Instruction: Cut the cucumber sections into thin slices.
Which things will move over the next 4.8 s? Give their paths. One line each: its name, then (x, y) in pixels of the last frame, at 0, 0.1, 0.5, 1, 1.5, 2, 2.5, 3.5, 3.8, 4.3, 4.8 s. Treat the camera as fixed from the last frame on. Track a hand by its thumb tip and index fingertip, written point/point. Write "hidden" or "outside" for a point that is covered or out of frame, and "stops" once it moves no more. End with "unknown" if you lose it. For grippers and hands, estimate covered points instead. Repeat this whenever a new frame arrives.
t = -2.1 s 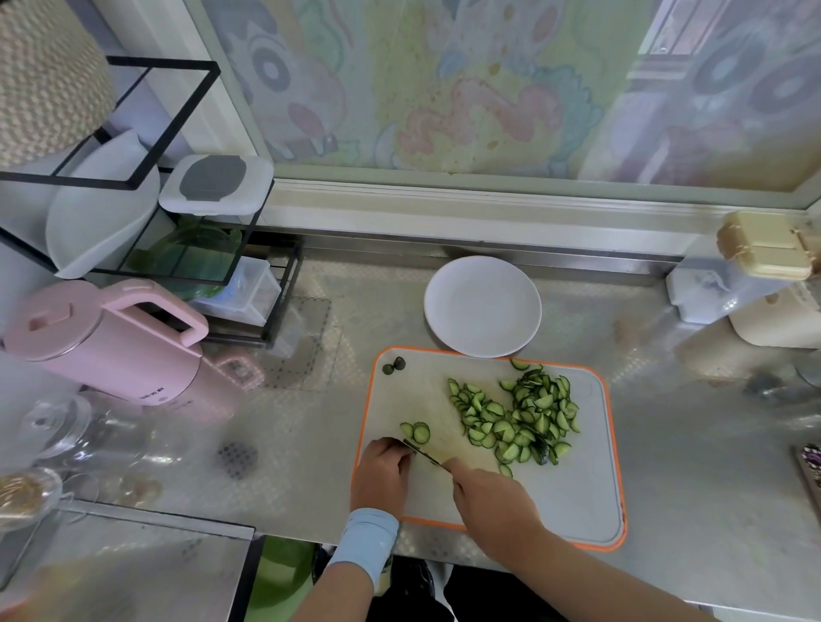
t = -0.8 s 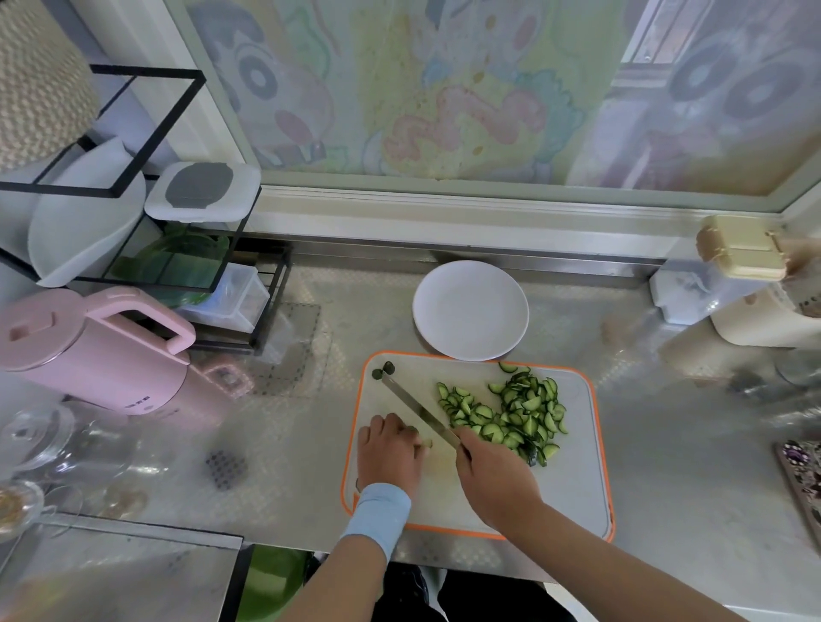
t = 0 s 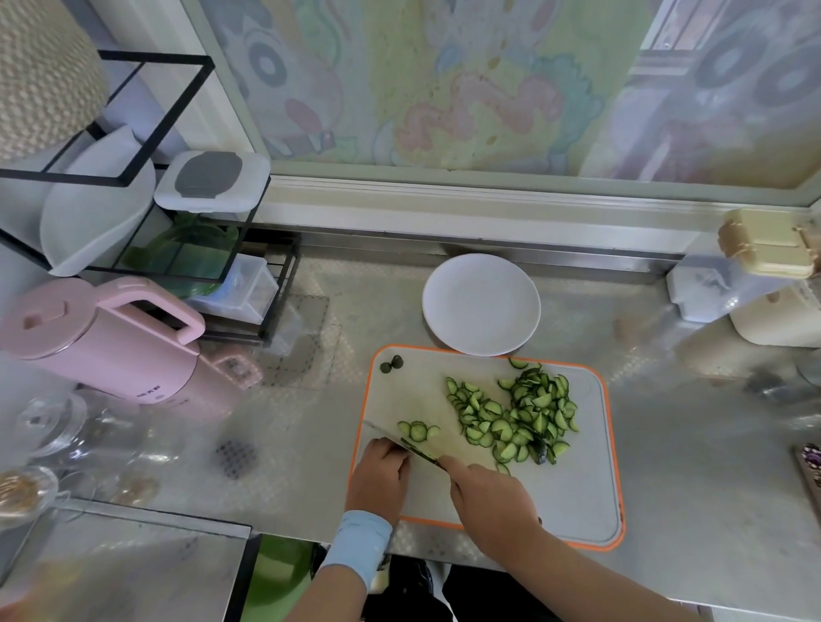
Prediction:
steel cleaver with black handle: (413, 449) (413, 449) (414, 448) (406, 442) (421, 452) (414, 428) (418, 455) (415, 455) (409, 451) (408, 455) (401, 447)
right hand: (457, 477)/(442, 450) (457, 477)/(442, 450) (461, 477)/(444, 452) (447, 467)/(428, 445) (461, 481)/(444, 458) (456, 459)/(444, 440) (456, 484)/(442, 459) (457, 483)/(443, 461) (452, 481)/(438, 463) (451, 481)/(435, 459) (443, 474)/(429, 458)

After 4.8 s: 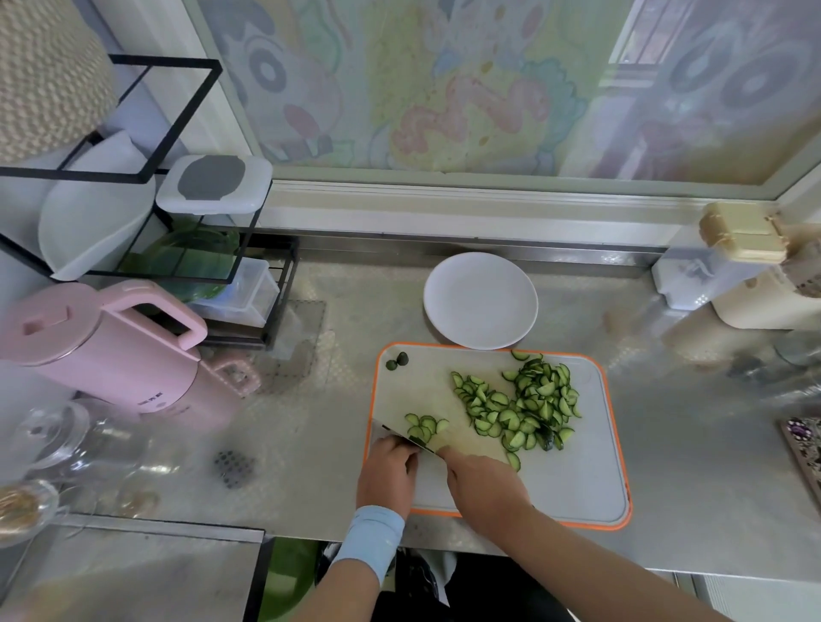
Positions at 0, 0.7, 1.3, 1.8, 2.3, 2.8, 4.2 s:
right hand: (457, 464)/(441, 450) (462, 471)/(447, 456) (461, 470)/(440, 452) (452, 463)/(434, 448) (463, 466)/(449, 458) (447, 462)/(431, 450) (461, 473)/(451, 465)

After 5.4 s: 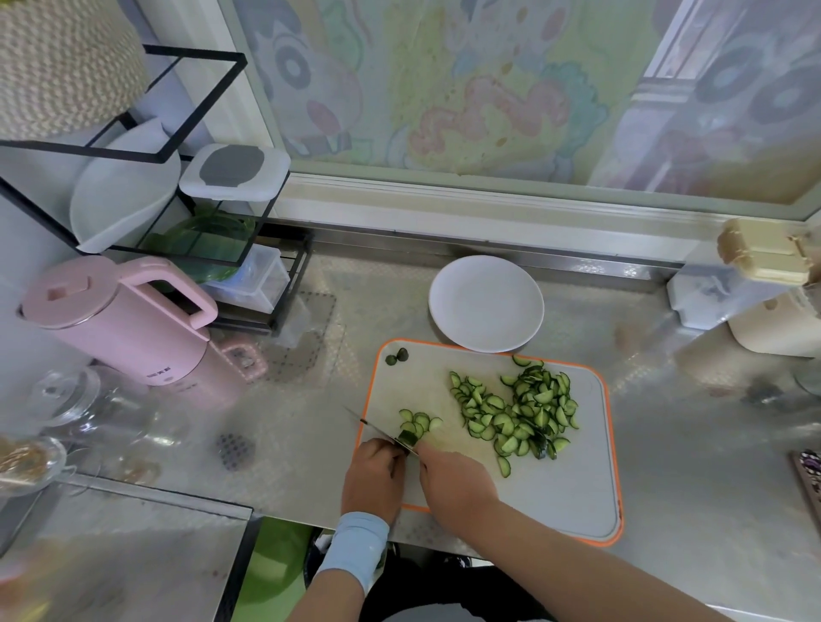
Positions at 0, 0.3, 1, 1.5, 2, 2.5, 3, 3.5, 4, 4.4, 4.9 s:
right hand: (429, 458)/(421, 453) (434, 463)/(435, 467) (426, 461)/(422, 459) (438, 470)/(436, 470) (422, 459)/(419, 458) (427, 465)/(424, 463) (430, 472)/(428, 465) (417, 463)/(416, 466) (437, 477)/(434, 474) (422, 468)/(419, 463) (437, 478)/(436, 479)

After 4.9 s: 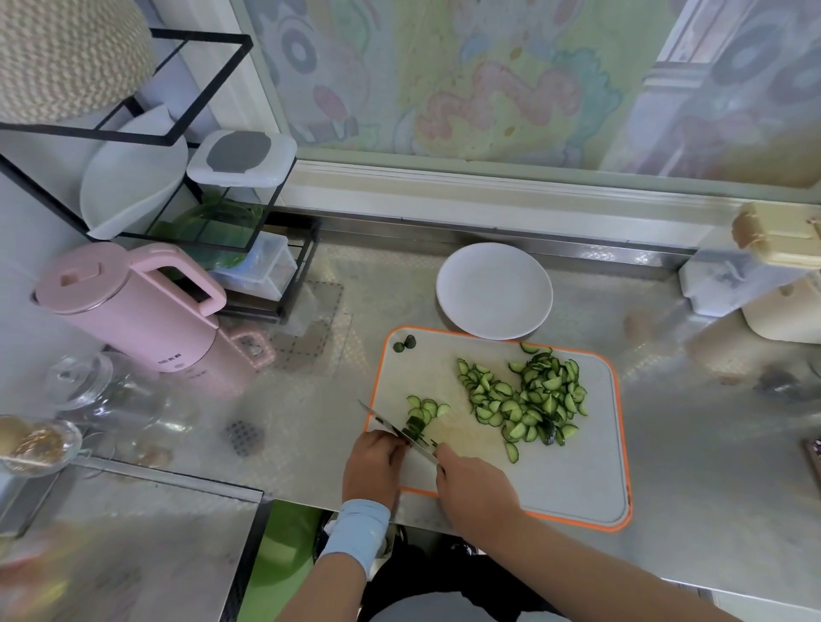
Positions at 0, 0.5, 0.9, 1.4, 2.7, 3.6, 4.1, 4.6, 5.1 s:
steel cleaver with black handle: (402, 433) (394, 429) (402, 433) (397, 427) (475, 380) (512, 404) (538, 410) (527, 401) (504, 407)
left hand: (400, 452)/(403, 449) (400, 450)/(403, 449) (399, 448)/(402, 449) (402, 448)/(403, 452) (455, 405)/(456, 403) (505, 391)/(504, 387) (540, 394)/(537, 389) (507, 403)/(507, 399) (463, 401)/(463, 400)
right hand: (445, 463)/(445, 464) (434, 457)/(436, 461) (444, 464)/(445, 467) (433, 455)/(441, 463) (505, 414)/(511, 429) (532, 422)/(540, 408) (549, 421)/(549, 404) (550, 410)/(550, 392) (546, 414)/(545, 399)

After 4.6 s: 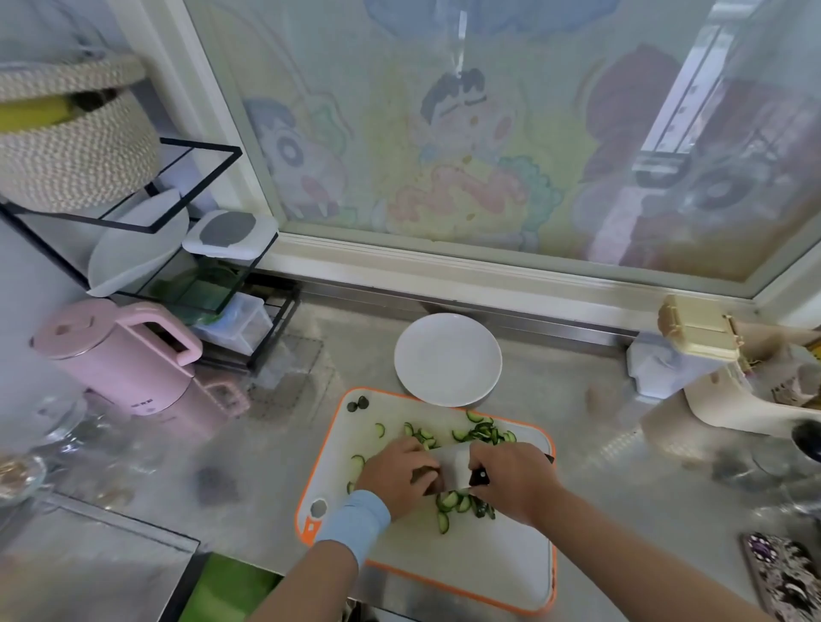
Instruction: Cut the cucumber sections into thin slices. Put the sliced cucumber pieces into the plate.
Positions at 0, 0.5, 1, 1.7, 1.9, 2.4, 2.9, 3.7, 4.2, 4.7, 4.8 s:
steel cleaver with black handle: (449, 469) (428, 473) (420, 475) (543, 449) (541, 457) (522, 477) (481, 471) (476, 344) (466, 342) (470, 355) (463, 360)
small bunch of cucumber slices: hidden hidden hidden (499, 464) (499, 464) (495, 475) (465, 465) (450, 354) (435, 354) stops
left hand: (433, 469)/(436, 466) (395, 464)/(398, 464) (370, 445)/(381, 447) (488, 439)/(495, 408) (490, 445)/(485, 419) (507, 477)/(506, 428) (480, 463)/(482, 427) (446, 349)/(455, 333) (434, 352)/(456, 325) (394, 329)/(411, 316) (397, 329)/(420, 320)
right hand: (469, 480)/(472, 462) (465, 484)/(468, 468) (468, 490)/(471, 478) (569, 483)/(565, 503) (567, 493)/(559, 506) (539, 507)/(537, 526) (494, 498)/(492, 520) (502, 361)/(498, 378) (491, 358)/(487, 375) (495, 372)/(487, 363) (499, 398)/(485, 377)

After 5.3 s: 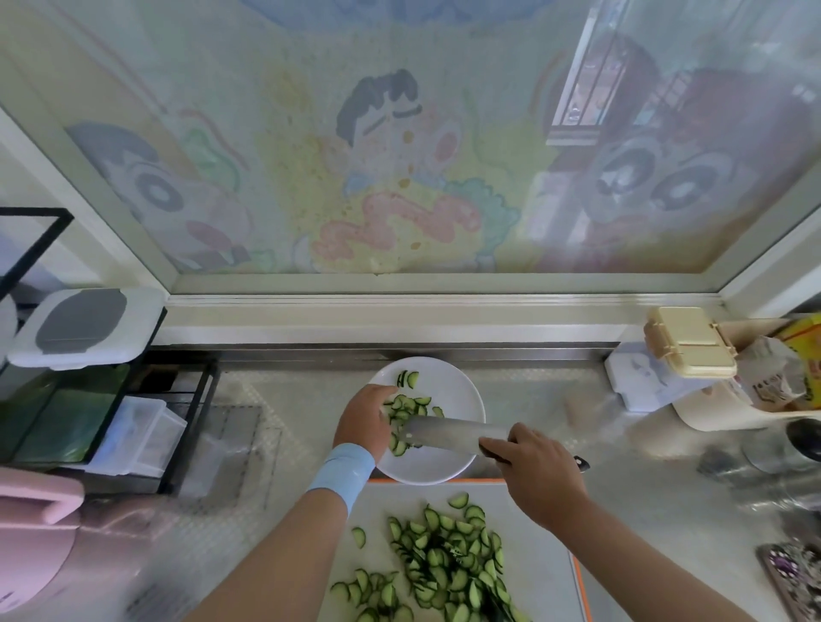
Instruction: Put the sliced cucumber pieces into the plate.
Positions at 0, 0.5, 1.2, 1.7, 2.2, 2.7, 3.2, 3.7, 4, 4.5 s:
steel cleaver with black handle: (446, 435) (529, 510) (516, 582) (510, 560) (469, 413) (453, 409) (455, 396) (453, 395) (455, 392) (509, 493)
large bunch of cucumber slices: (473, 551) (473, 551) (479, 557) (484, 544) (447, 414) (431, 419) (425, 413) stops
left hand: (371, 411)/(395, 386) (474, 549)/(471, 501) outside/(493, 541) (523, 602)/(502, 528) (465, 437)/(452, 397) (415, 405)/(437, 374) (422, 431)/(448, 413) (400, 415)/(416, 385) (423, 425)/(450, 400) (446, 517)/(460, 497)
right hand: (509, 470)/(484, 449) (563, 552)/(564, 582) outside (523, 610)/outside (483, 454)/(476, 468) (476, 427)/(480, 451) (483, 425)/(481, 444) (492, 431)/(493, 447) (489, 429)/(488, 446) (539, 540)/(538, 559)

